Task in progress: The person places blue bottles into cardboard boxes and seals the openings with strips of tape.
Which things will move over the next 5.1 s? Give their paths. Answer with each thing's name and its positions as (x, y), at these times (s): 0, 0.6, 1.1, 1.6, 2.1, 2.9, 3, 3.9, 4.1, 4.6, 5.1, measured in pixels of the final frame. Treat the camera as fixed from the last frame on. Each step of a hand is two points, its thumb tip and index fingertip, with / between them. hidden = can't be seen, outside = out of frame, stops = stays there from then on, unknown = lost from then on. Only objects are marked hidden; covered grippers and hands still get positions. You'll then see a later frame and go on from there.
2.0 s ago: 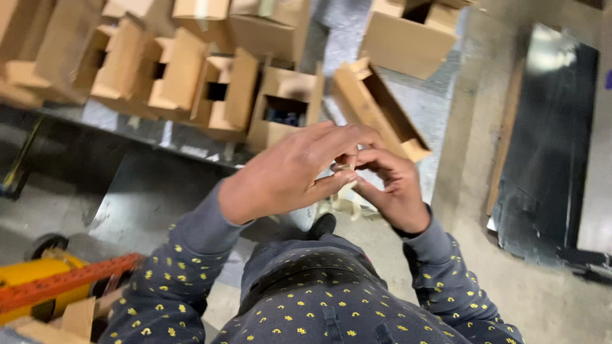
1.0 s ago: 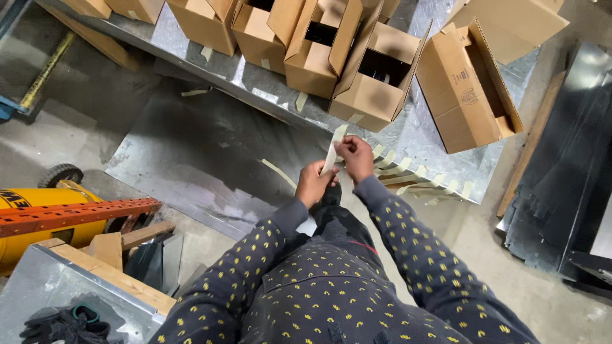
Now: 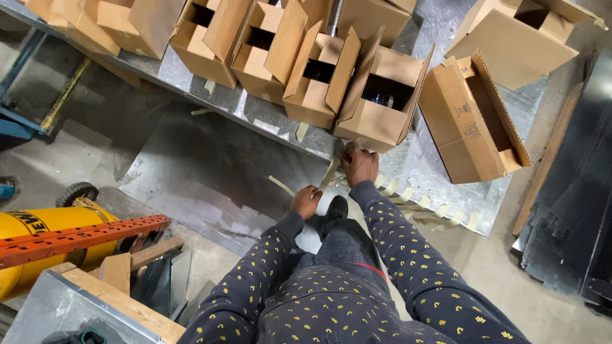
long narrow cardboard box with blue bottle: (472, 119) (472, 119) (484, 126) (490, 127) (532, 56) outside outside outside outside outside outside
left hand: (323, 190)/(321, 192) (416, 151)/(420, 146) (445, 85)/(453, 72) (447, 93)/(462, 80) (454, 29)/(461, 11) (5, 20)/outside outside outside outside outside outside
right hand: (339, 155)/(349, 151) (427, 175)/(433, 175) (485, 170)/(518, 169) (487, 167)/(525, 156) (523, 118)/(583, 94) (210, 43)/outside (170, 23)/outside outside outside outside outside

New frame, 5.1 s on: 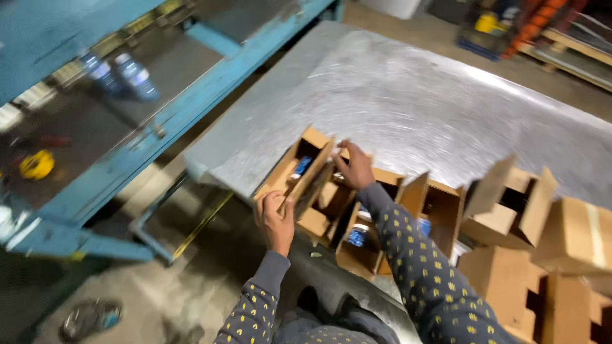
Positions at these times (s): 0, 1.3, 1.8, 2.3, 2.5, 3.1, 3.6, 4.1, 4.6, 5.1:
long narrow cardboard box with blue bottle: (296, 172) (327, 180) (327, 180) hidden hidden hidden hidden hidden hidden hidden
small cardboard box: (576, 237) (576, 237) (576, 237) (576, 237) (576, 237) (576, 237) (587, 245) stops
strip of masking tape: (594, 234) (594, 234) (594, 234) (594, 234) (594, 234) (602, 232) outside outside outside outside
left hand: (291, 199)/(283, 195) outside outside (588, 278)/(603, 277) (601, 284)/(598, 279) (604, 276)/(605, 275) outside outside outside outside
right hand: (334, 157)/(338, 145) outside outside outside outside outside outside outside outside outside

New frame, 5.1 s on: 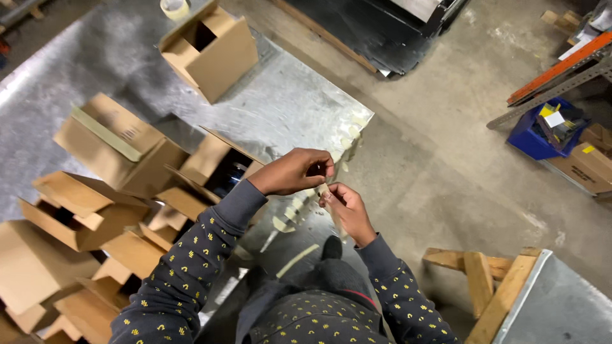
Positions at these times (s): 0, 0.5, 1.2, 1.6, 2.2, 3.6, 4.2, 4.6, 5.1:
tall cardboard box with printed logo: (117, 145) (117, 145) (117, 145) (117, 145) (117, 145) (119, 148) (132, 147) (130, 146) (132, 152)
strip of masking tape: (331, 204) (313, 245) (299, 258) (300, 256) (273, 237) hidden hidden hidden hidden
strip of masking tape: (105, 134) (105, 134) (105, 134) (105, 134) (105, 134) (105, 134) (132, 138) (122, 139) (91, 156)
left hand: (326, 178)/(327, 177) (295, 217)/(298, 210) (278, 257)/(275, 239) (273, 258)/(274, 232) (268, 249)/(268, 230) (143, 160)/(132, 158) (95, 120)/(82, 122) (79, 114)/(80, 114) (75, 126)/(76, 123)
right hand: (326, 194)/(323, 195) (304, 234)/(308, 237) (284, 249)/(290, 252) (287, 247)/(292, 250) (297, 241)/(296, 238) (146, 174)/(135, 148) (150, 171)/(137, 147) (148, 172)/(131, 147) (154, 162)/(136, 131)

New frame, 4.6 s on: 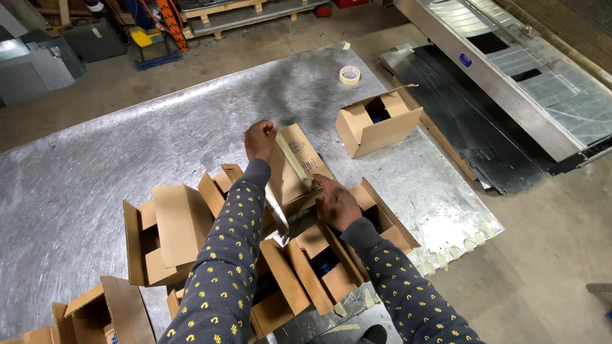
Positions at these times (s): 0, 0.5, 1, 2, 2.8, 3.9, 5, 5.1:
wide open cardboard box with blue bottle: (378, 121) (378, 121) (378, 121) (378, 121) (378, 121) (378, 121) (380, 126) (389, 134)
strip of masking tape: (293, 160) (310, 172) (362, 261) (357, 314) (355, 325) hidden hidden hidden
left hand: (275, 130)/(276, 130) (311, 147)/(312, 145) (367, 255)/(368, 252) (358, 330)/(360, 311) (353, 323)/(357, 299) (415, 195)/(404, 179) (368, 146)/(365, 144) (381, 153)/(378, 152)
right hand: (318, 197)/(314, 172) (328, 192)/(326, 163) (359, 224)/(350, 199) (361, 317)/(358, 317) outside (452, 208)/(454, 199) (413, 128)/(412, 119) (421, 132)/(419, 126)

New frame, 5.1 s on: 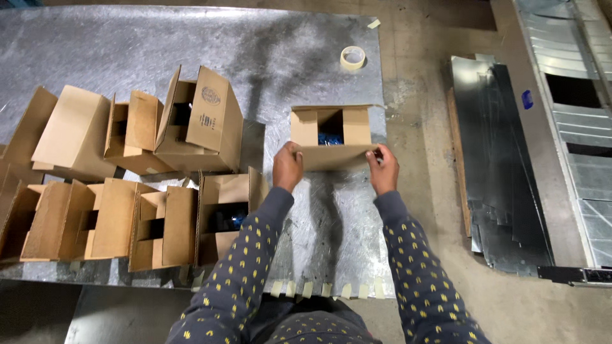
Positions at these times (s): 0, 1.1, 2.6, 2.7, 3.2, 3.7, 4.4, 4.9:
wide open cardboard box with blue bottle: (332, 139) (329, 219) (334, 217) stops
strip of masking tape: hidden hidden (355, 281) (327, 299) outside outside (168, 293) (174, 286)
left hand: (300, 153)/(300, 151) (285, 192)/(281, 186) (360, 281)/(365, 265) (330, 284)/(337, 276) outside/(187, 343) outside (158, 305)/(156, 298) (172, 296)/(172, 291)
right hand: (368, 152)/(371, 145) (371, 250)/(368, 245) (401, 258)/(401, 242) (391, 266)/(390, 244) outside/(207, 322) outside/(157, 340) (176, 273)/(175, 267) (168, 276)/(180, 259)

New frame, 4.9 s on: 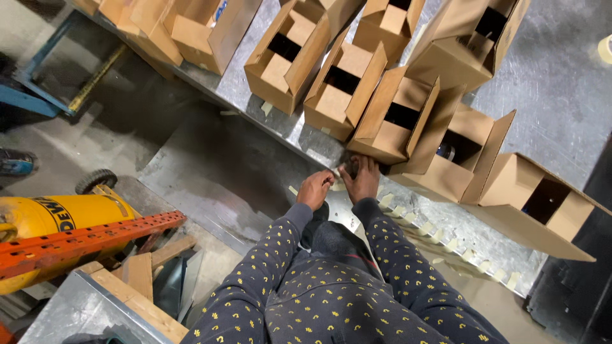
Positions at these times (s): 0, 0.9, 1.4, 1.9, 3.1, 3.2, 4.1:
left hand: (330, 185)/(332, 181) (282, 180)/(283, 177) (184, 126)/(191, 128) (72, 77)/(82, 77) outside outside outside
right hand: (340, 167)/(355, 158) (339, 161)/(344, 162) (241, 118)/(244, 115) (153, 61)/(156, 46) outside outside outside

